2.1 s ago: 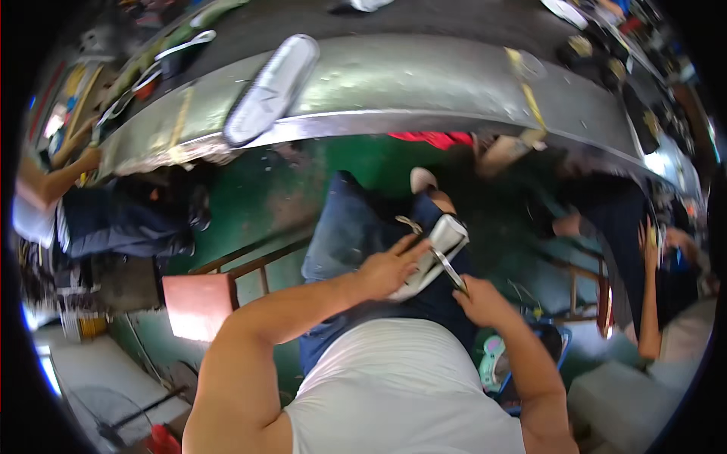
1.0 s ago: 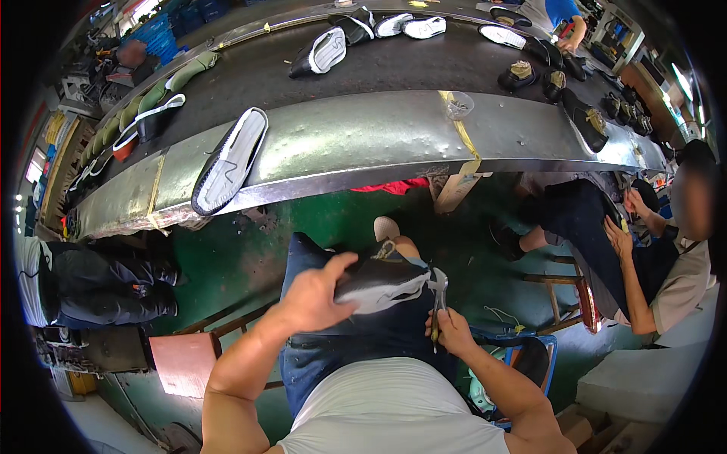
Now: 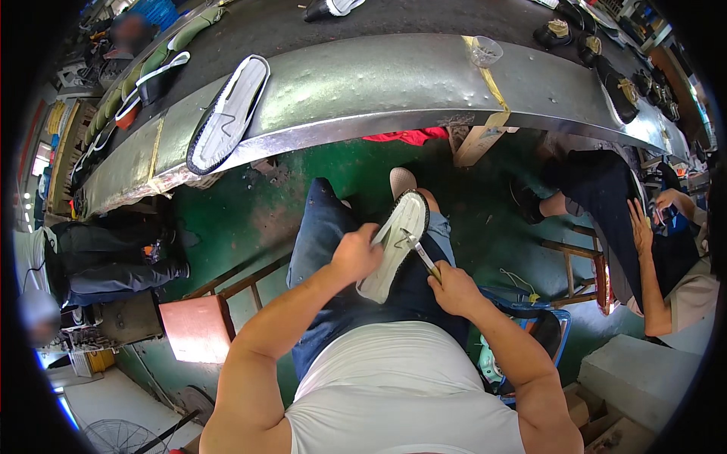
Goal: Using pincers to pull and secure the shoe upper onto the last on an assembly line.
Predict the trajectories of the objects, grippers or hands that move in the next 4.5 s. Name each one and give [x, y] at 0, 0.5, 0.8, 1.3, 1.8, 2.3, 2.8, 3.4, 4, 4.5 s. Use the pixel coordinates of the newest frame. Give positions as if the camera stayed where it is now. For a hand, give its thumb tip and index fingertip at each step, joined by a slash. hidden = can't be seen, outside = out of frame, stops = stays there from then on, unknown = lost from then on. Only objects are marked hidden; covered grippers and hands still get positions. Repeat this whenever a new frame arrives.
metal lasting pincers: [425, 258] [423, 256] [425, 254] [410, 248] [435, 263] [440, 244] [411, 277] [431, 296] [427, 254] [424, 268]
black lace-up shoe on last: [393, 246] [393, 246] [401, 248] [392, 250] [398, 252] [393, 250] [395, 250] [409, 256] [406, 257] [402, 249]
left hand: [375, 249]/[373, 222] [378, 230]/[375, 235] [392, 238]/[384, 245] [383, 221]/[393, 218] [406, 229]/[400, 219] [409, 230]/[401, 224] [409, 229]/[401, 225] [415, 257]/[398, 220] [401, 282]/[384, 239] [395, 280]/[377, 239]
right hand: [430, 278]/[436, 271] [431, 278]/[438, 271] [432, 276]/[436, 279] [414, 273]/[422, 271] [438, 276]/[427, 284] [445, 266]/[449, 272] [421, 293]/[422, 280] [448, 311]/[451, 303] [432, 269]/[443, 271] [431, 291]/[437, 295]

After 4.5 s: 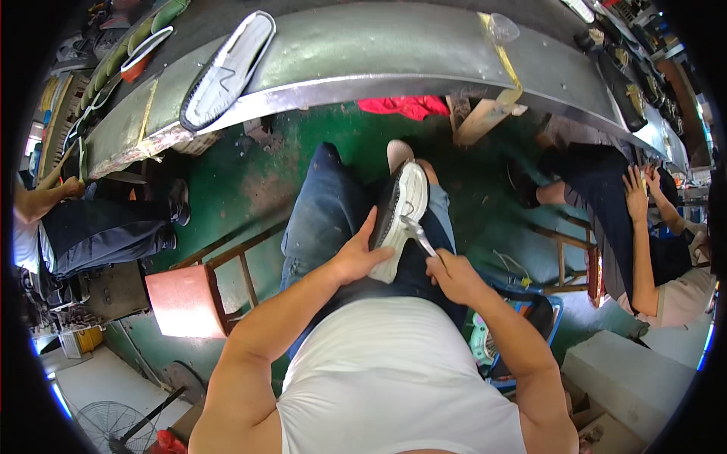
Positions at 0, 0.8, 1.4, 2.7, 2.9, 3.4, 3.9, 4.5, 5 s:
metal lasting pincers: [423, 241] [416, 271] [391, 189] stops
black lace-up shoe on last: [399, 220] [375, 115] [374, 25] outside stops
left hand: [391, 252]/[374, 208] [334, 98]/[397, 99] [340, 40]/[380, 41] [387, 9]/outside [387, 9]/outside [383, 8]/outside [378, 12]/outside [372, 7]/outside outside
right hand: [428, 265]/[433, 270] [429, 280]/[436, 265] [451, 239]/[454, 227] outside outside outside outside outside outside

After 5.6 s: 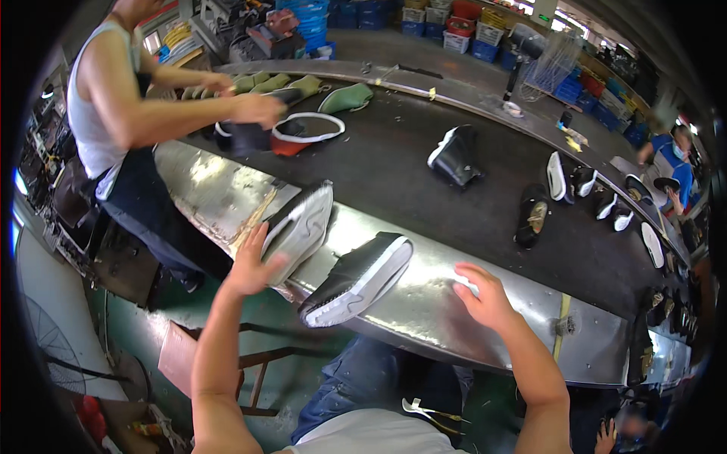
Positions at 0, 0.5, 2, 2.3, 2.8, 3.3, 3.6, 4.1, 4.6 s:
metal lasting pincers: [432, 414] [425, 426] outside outside [418, 446] [416, 425] [411, 411] [402, 422] [416, 410]
black shoe with white insole: [358, 280] [361, 275] [393, 431] [407, 434] [392, 438] [385, 432] [384, 426] [383, 428] [389, 419]
left hand: [272, 249]/[259, 224] [337, 306]/[316, 280] [431, 434]/[433, 410] [434, 424]/[439, 389] [398, 422]/[405, 396] [393, 410]/[399, 391] [388, 402]/[395, 383] [386, 406]/[393, 389] [381, 406]/[386, 379]
right hand: [456, 287]/[458, 271] [431, 443]/[442, 430] outside outside outside [412, 441]/[414, 438] [408, 423]/[414, 415] [405, 445]/[413, 438] [411, 425]/[420, 423]

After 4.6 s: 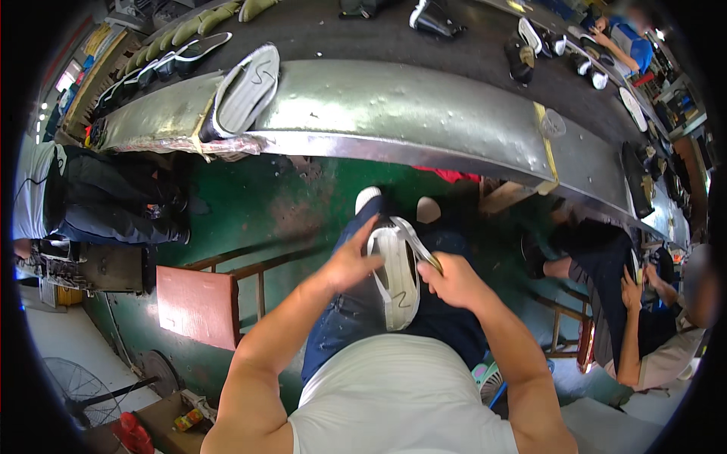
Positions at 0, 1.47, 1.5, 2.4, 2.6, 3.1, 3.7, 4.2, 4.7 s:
metal lasting pincers: [420, 249] [432, 311] [430, 312] [464, 294] [473, 269] [443, 302] [476, 307] [458, 296] [470, 276]
black shoe with white insole: [394, 275] [424, 283] [424, 282] [439, 282] [436, 282] [436, 286] [435, 273] [432, 277] [441, 281]
left hand: [379, 256]/[377, 225] [399, 281]/[400, 275] [395, 277]/[398, 272] [424, 298]/[436, 274] [426, 298]/[441, 278] [416, 310]/[404, 274] [451, 264]/[445, 230] [422, 270]/[421, 263] [432, 274]/[426, 269]
right hand: [420, 267]/[430, 266] [448, 329]/[452, 318] [443, 330]/[449, 320] [474, 312]/[475, 310] [473, 296]/[472, 294] [449, 318]/[454, 313] [465, 327]/[464, 313] [463, 320]/[464, 304] [476, 295]/[478, 300]

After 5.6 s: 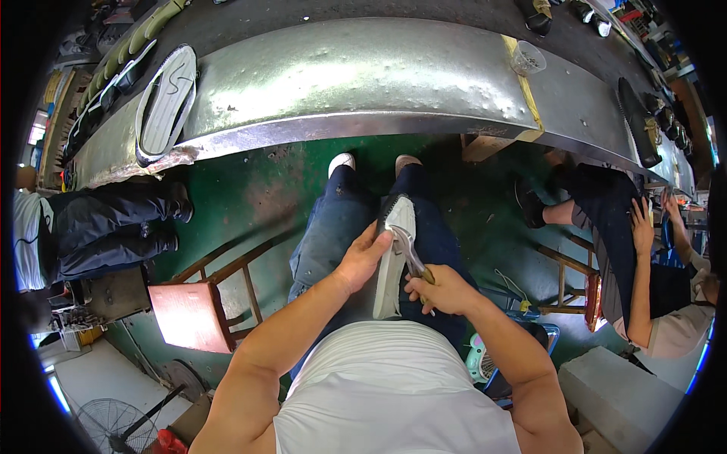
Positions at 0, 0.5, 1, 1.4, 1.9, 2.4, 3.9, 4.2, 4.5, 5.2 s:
metal lasting pincers: [415, 262] [434, 272] [441, 239] [416, 280] [428, 292] [422, 309] [431, 299] [431, 296] [447, 343] [450, 284]
black shoe with white insole: [393, 257] [403, 259] [397, 260] [395, 263] [407, 265] [406, 261] [381, 253] [385, 258] [377, 257] outside
left hand: [389, 232]/[391, 218] [411, 235]/[409, 227] [410, 234]/[407, 229] [407, 232]/[407, 232] [416, 263]/[410, 225] [405, 264]/[386, 229] [346, 219]/[394, 223] [384, 236]/[381, 230] [371, 225]/[389, 234] outside
right hand: [410, 278]/[412, 282] [436, 284]/[427, 294] [445, 264]/[452, 274] [428, 294]/[432, 276] [440, 308]/[445, 304] [436, 323]/[446, 317] [446, 322]/[445, 291] [455, 319]/[460, 299] [462, 364]/[465, 351] [445, 303]/[442, 304]

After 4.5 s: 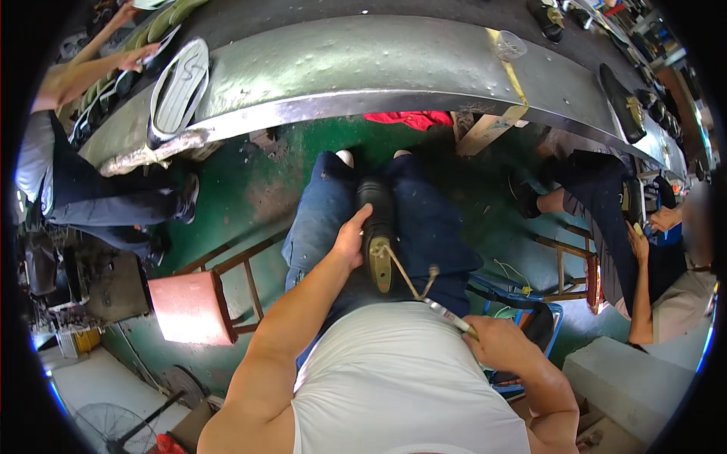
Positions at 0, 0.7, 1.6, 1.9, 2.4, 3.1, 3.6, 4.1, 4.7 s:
metal lasting pincers: [451, 317] [449, 264] [445, 257] [445, 251] [444, 249] [459, 252] [470, 243] [473, 6] [516, 2]
black shoe with white insole: [179, 92] [179, 92] [179, 92] [179, 92] [179, 98] [233, 159] [394, 221] [390, 207] [375, 227]
black shoe with white insole: [377, 234] [331, 4] outside stops
left hand: [370, 206]/[388, 216] outside [331, 16]/[303, 10] [298, 30]/[281, 10] [185, 125]/[147, 141] [233, 193]/[189, 117] [394, 173]/[394, 162] [373, 153]/[385, 151] [352, 130]/[362, 130]
right hand: [467, 337]/[469, 325] [446, 283]/[443, 284] [444, 275]/[439, 274] [445, 267]/[439, 267] [444, 266]/[439, 267] [455, 266]/[450, 267] [467, 266]/[465, 260] [474, 1]/[469, 6] outside

